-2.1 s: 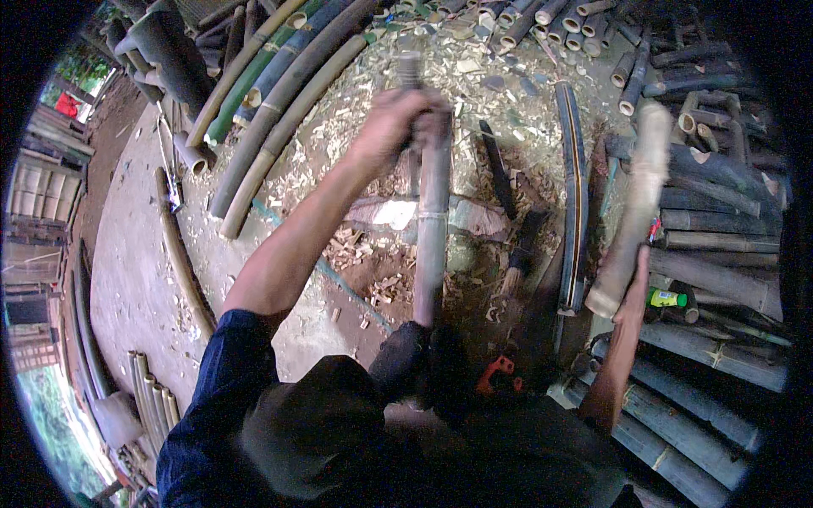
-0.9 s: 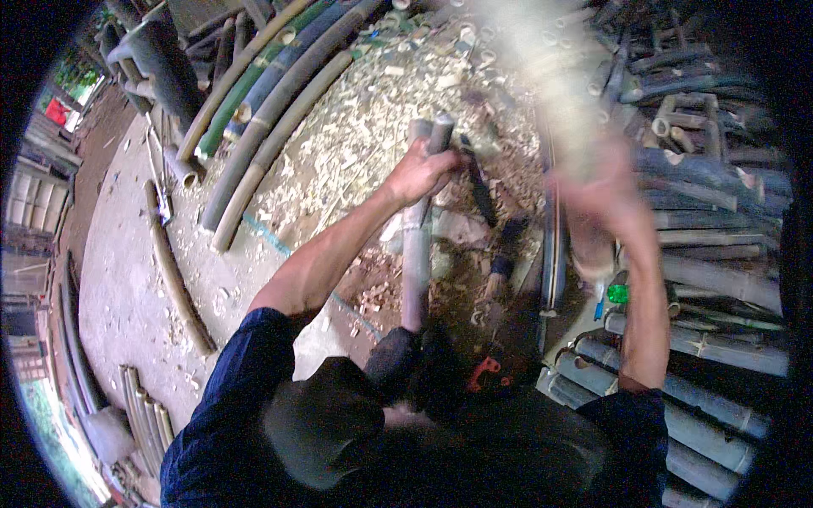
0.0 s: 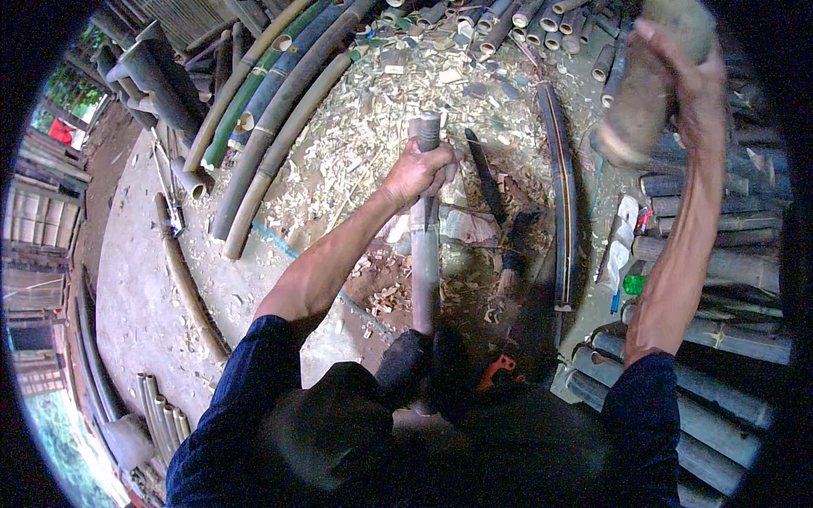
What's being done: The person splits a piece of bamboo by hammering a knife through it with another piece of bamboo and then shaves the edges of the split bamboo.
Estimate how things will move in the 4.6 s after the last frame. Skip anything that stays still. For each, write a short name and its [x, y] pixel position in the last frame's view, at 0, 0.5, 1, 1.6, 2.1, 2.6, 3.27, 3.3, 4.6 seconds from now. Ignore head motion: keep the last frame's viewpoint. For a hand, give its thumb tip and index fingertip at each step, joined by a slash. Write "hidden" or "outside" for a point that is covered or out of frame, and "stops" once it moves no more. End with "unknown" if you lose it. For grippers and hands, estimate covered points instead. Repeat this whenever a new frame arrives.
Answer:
metal chisel: [428, 165] [421, 283] [460, 161] [465, 172] [461, 172] [456, 164] [450, 120] [449, 120] [348, 156]
thick pale bamboo mallet: [658, 70] [646, 112] [640, 190] [629, 197] [635, 162] [657, 164] [597, 188] stops
left hand: [456, 156]/[452, 169] [438, 245]/[438, 232] [503, 145]/[500, 152] [509, 165]/[489, 181] [493, 169]/[493, 175] [471, 158]/[452, 159] [491, 108]/[473, 126] [491, 108]/[473, 126] [326, 108]/[342, 122]
right hand: [623, 54]/[631, 22] [631, 147]/[640, 98] [623, 225]/[617, 195] [613, 233]/[610, 205] [569, 194]/[591, 145] [638, 159]/[634, 150] [586, 207]/[596, 178] stops

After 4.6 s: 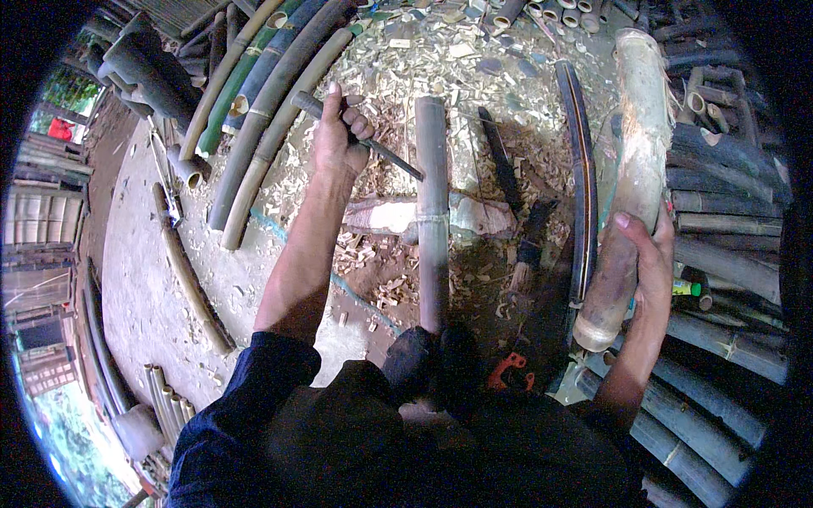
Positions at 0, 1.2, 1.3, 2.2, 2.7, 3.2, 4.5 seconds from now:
metal chisel: [360, 137] [430, 114] [431, 116] [377, 139] [367, 124] [399, 94] [378, 140]
thick pale bamboo mallet: [638, 190] [604, 73] [584, 69] [571, 133] [563, 123] [486, 36] [532, 114]
left hand: [334, 85]/[352, 100] [458, 97]/[454, 118] [461, 99]/[457, 119] [376, 112]/[381, 128] [342, 83]/[355, 94] [412, 51]/[417, 78] [357, 109]/[358, 122]
right hand: [624, 214]/[635, 183] [564, 70]/outside [553, 94]/[567, 17] [561, 181]/[592, 130] [556, 172]/[586, 118] [525, 79]/[513, 6] [526, 134]/[539, 96]

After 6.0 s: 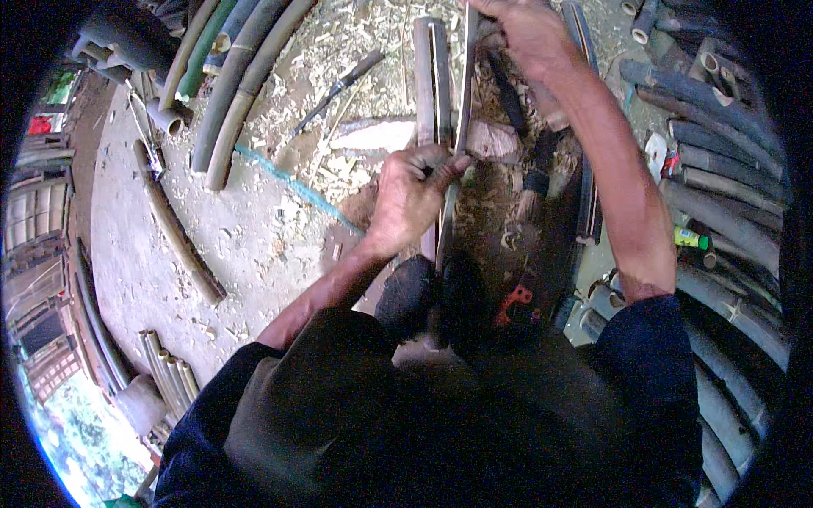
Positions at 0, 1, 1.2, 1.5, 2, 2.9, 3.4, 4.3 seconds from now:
metal chisel: [339, 89] [339, 89] [339, 89] [339, 89] [339, 89] [339, 89] [344, 82] [385, 61]
thick pale bamboo mallet: [536, 86] [536, 86] [536, 86] [536, 86] [536, 86] [536, 86] [513, 37] [608, 47]
grey bamboo pole: [432, 140] [432, 140] [432, 140] [432, 140] [432, 140] [444, 151] [436, 150] [436, 150]
thin bamboo strip: [462, 127] [485, 93] [477, 95] [488, 73] [382, 58] [141, 126] [121, 139] [121, 139]
left hand: [455, 158]/[448, 169] [447, 126]/[449, 127] [459, 169]/[466, 194] [465, 185]/[466, 213] [448, 129]/[478, 181] [354, 162]/[338, 144] [356, 76]/[345, 67] [394, 56]/[397, 43]
right hand: outside [455, 123]/[453, 122] [459, 130]/[461, 131] [465, 131]/[464, 149] [635, 72]/[590, 39] [431, 247]/[446, 228] [532, 85]/[546, 58] [604, 77]/[583, 37]

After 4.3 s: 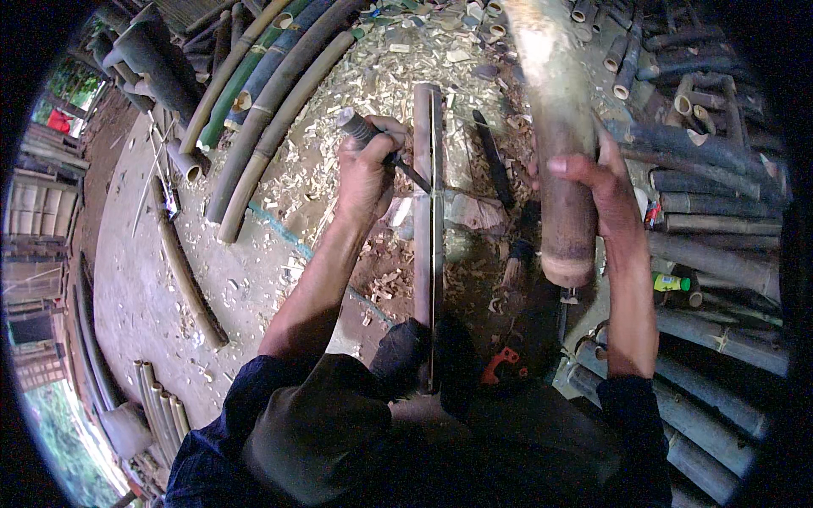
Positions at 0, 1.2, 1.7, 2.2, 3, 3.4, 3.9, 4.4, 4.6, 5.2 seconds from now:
metal chisel: [387, 152] [448, 274] [323, 158] [313, 149] stops
thick pale bamboo mallet: [563, 133] [532, 127] [531, 118] [508, 89] stops
grey bamboo pole: [428, 229] [428, 229] [428, 229] [438, 228] [427, 244] [429, 246] [430, 244] [425, 243] [435, 245] [427, 249]
curved knife with wrapped wooden handle: [521, 250] [521, 250] [521, 250] [542, 259] [461, 285] [460, 286] [462, 253] [450, 166] [461, 160] [459, 288]
left hand: [395, 141]/[398, 130] [454, 259]/[462, 256] [349, 159]/[332, 142] [439, 271]/[437, 259] [434, 292]/[422, 280] [432, 293]/[420, 284] [431, 292]/[421, 284] [433, 293]/[423, 282] [432, 296]/[424, 284] [437, 294]/[423, 261]
right hand: [563, 157]/[551, 119] [541, 208]/[574, 123] [560, 128]/[573, 120] [536, 242]/[547, 233] [463, 269]/[451, 259] [462, 268]/[450, 257] [458, 232]/[447, 231] [449, 146]/[443, 156] [452, 143]/[448, 154] [450, 293]/[459, 264]

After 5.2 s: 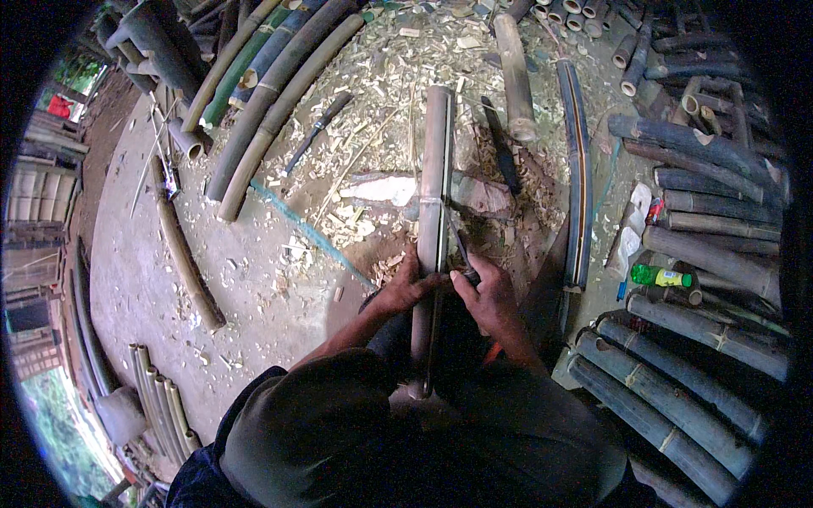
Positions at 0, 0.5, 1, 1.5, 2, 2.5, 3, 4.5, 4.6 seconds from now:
curved knife with wrapped wooden handle: [467, 269] [463, 265] [456, 247] [456, 179] [473, 186] [459, 274] [459, 203] [466, 260] [468, 250]
right hand: [456, 276]/[465, 247] [453, 277]/[462, 234] [436, 241]/[450, 212] [434, 170]/[448, 157] [465, 169]/[463, 164] [459, 248]/[453, 243] [457, 185]/[456, 186] [463, 238]/[457, 237] [463, 228]/[456, 229]

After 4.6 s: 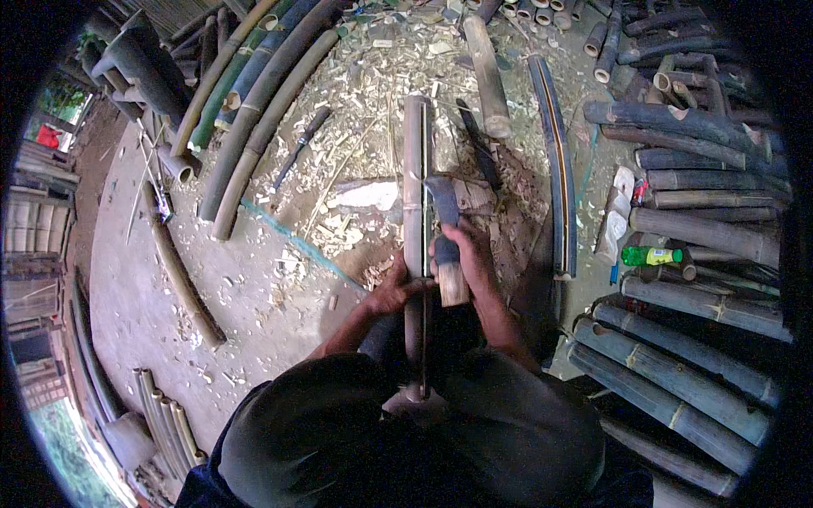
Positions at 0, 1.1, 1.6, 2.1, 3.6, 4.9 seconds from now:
grey bamboo pole: [417, 239] [418, 241] [425, 102] [417, 203] stops
curved knife with wrapped wooden handle: [447, 244] [452, 263] [565, 258] [501, 280] [451, 292] [449, 247]
left hand: [430, 285]/[417, 250] [434, 274]/[416, 241] [400, 108]/[409, 85] [414, 215]/[437, 200] [430, 285]/[418, 273] [429, 287]/[415, 281]
right hand: [446, 227]/[440, 230] [442, 263]/[448, 245] [570, 245]/[565, 241] [495, 273]/[494, 257] [439, 279]/[434, 275] [447, 233]/[439, 231]

